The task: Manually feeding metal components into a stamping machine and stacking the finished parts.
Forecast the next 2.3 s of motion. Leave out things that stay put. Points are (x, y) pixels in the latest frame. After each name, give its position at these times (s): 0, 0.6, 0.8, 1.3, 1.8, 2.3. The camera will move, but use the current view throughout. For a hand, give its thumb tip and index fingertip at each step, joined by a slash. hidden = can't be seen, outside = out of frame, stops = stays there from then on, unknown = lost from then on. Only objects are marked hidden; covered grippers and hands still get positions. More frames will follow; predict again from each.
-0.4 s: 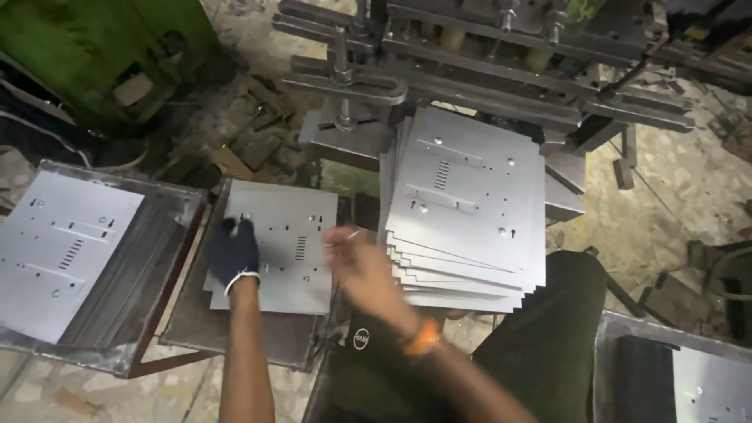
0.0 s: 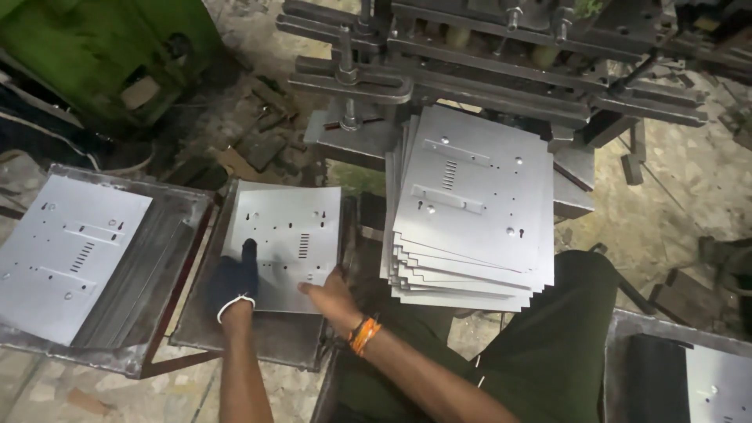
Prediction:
perforated silver metal sheet: (282, 248) (411, 209) (485, 169) (487, 148) (487, 150) (490, 180)
left hand: (250, 243)/(232, 265) (359, 222)/(359, 198) (441, 169)/(438, 157) (436, 130)/(436, 130) (432, 130)/(433, 129) (410, 129)/(451, 137)
right hand: (299, 284)/(309, 266) (478, 238)/(496, 220) (548, 192)/(555, 180) (554, 165)/(561, 161) (554, 158)/(553, 155) (533, 180)/(564, 166)

